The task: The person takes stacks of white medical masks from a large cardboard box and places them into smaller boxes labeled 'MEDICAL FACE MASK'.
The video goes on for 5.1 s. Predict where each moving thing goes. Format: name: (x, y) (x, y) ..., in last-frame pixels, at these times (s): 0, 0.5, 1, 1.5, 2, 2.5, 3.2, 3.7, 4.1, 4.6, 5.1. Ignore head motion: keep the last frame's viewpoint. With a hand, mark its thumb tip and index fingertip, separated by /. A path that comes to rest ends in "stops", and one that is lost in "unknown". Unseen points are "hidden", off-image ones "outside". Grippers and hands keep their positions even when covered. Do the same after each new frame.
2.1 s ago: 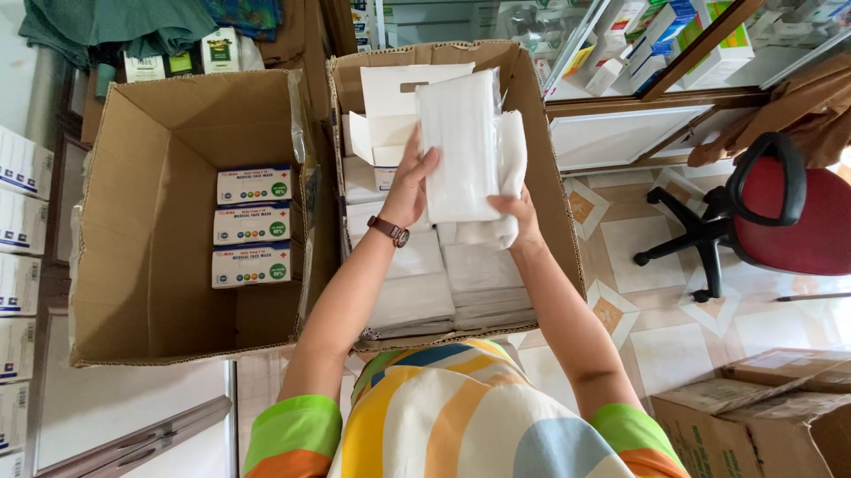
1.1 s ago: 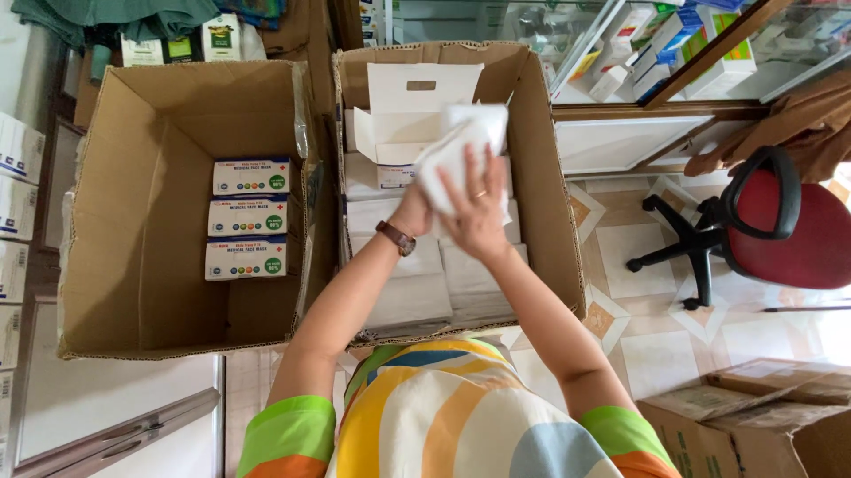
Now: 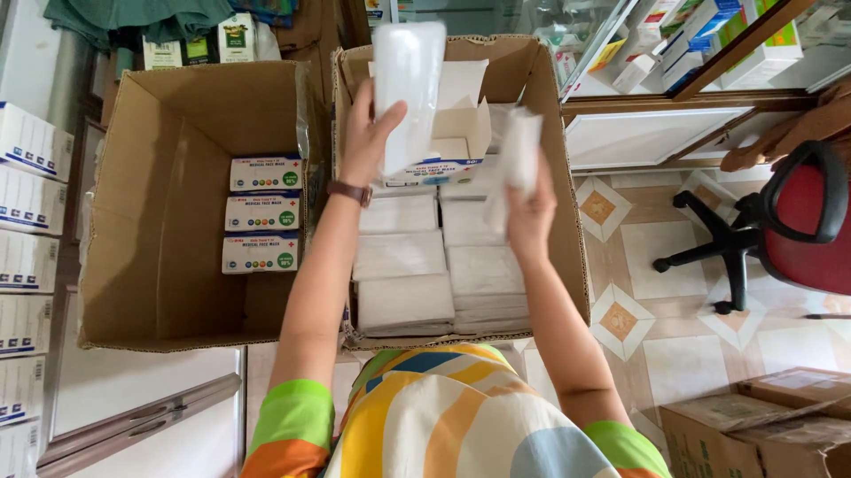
folded white cloth: (519, 166) (542, 166) (539, 166) (546, 166) (550, 166) (543, 171) (496, 159) (419, 216) (458, 177) (520, 167) (510, 181)
wrapped pack of white masks: (406, 96) (457, 116) (446, 137) (423, 140) (416, 149) stops
wrapped pack of white masks: (400, 254) (400, 254) (400, 254) (400, 254) (400, 254) (408, 252) (442, 185) (413, 151) (429, 171) (452, 201) (463, 193)
left hand: (405, 106)/(395, 81) (429, 118)/(441, 107) (425, 130)/(436, 124) (463, 133)/(448, 130) (446, 139)/(440, 140) (405, 244)/(401, 235) (463, 178)/(462, 151) (389, 136)/(450, 141) (417, 153)/(470, 158) (465, 205)/(477, 175) (463, 178)/(459, 142)
right hand: (507, 186)/(529, 150) (538, 173)/(557, 147) (534, 172)/(552, 148) (543, 174)/(559, 152) (543, 172)/(566, 147) (541, 176)/(559, 149) (489, 192)/(504, 154) (417, 252)/(402, 219) (422, 228)/(422, 192) (509, 173)/(533, 146) (499, 194)/(502, 166)

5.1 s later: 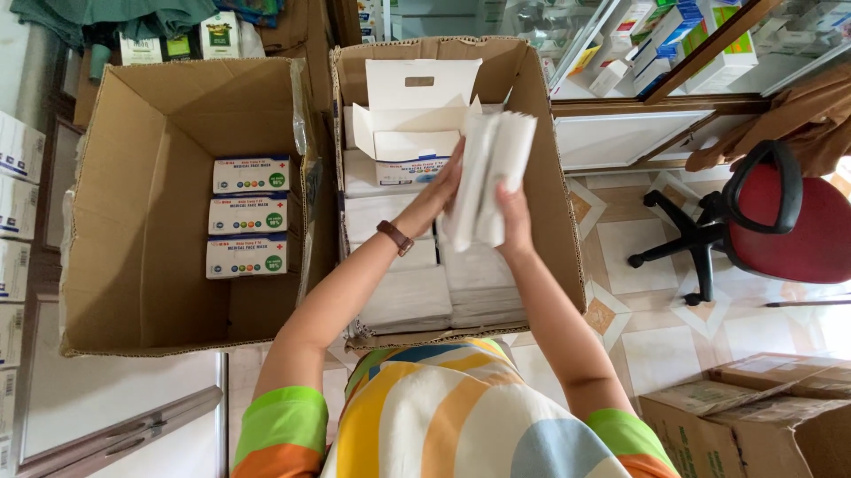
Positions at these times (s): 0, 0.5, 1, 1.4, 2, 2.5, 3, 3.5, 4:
folded white cloth: (507, 173) (416, 221) (492, 166) (443, 196) (535, 172) (528, 171) (527, 170) (530, 170) (538, 166)
wrapped pack of white masks: (469, 179) (436, 147) (454, 190) (427, 156) (411, 89) (442, 109) (438, 131) (427, 139) (416, 141)
left hand: (461, 171)/(454, 137) (426, 148)/(465, 144) (453, 178)/(479, 173) (403, 149)/(449, 146) (393, 88)/(368, 48) (440, 127)/(466, 97) (430, 145)/(449, 118) (464, 132)/(448, 131) (445, 133)/(434, 136)
right hand: (497, 186)/(497, 160) (409, 260)/(388, 230) (474, 187)/(491, 149) (440, 220)/(441, 181) (539, 173)/(537, 154) (537, 171)/(533, 155) (535, 171)/(529, 156) (536, 171)/(533, 155) (542, 167)/(546, 153)

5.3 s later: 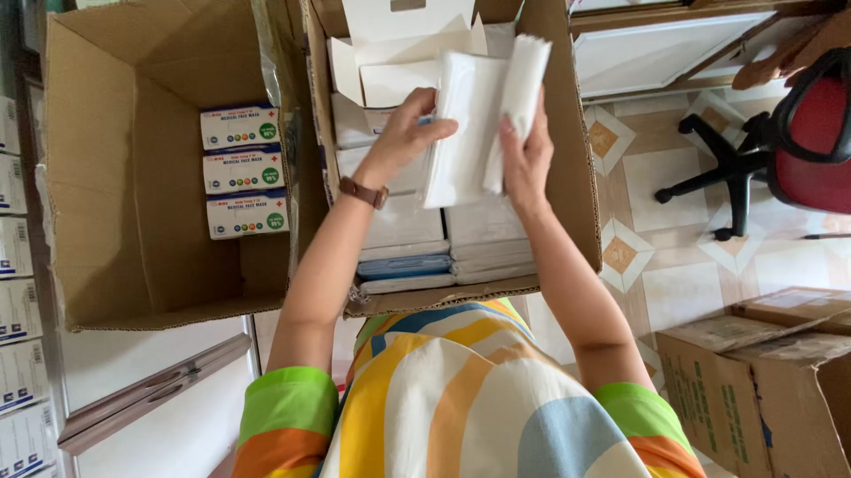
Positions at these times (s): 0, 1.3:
folded white cloth: (519, 106) (477, 107)
wrapped pack of white masks: (464, 130) (444, 145)
left hand: (457, 136)/(450, 114) (421, 109)/(466, 105)
right hand: (508, 120)/(533, 86) (453, 131)/(474, 84)

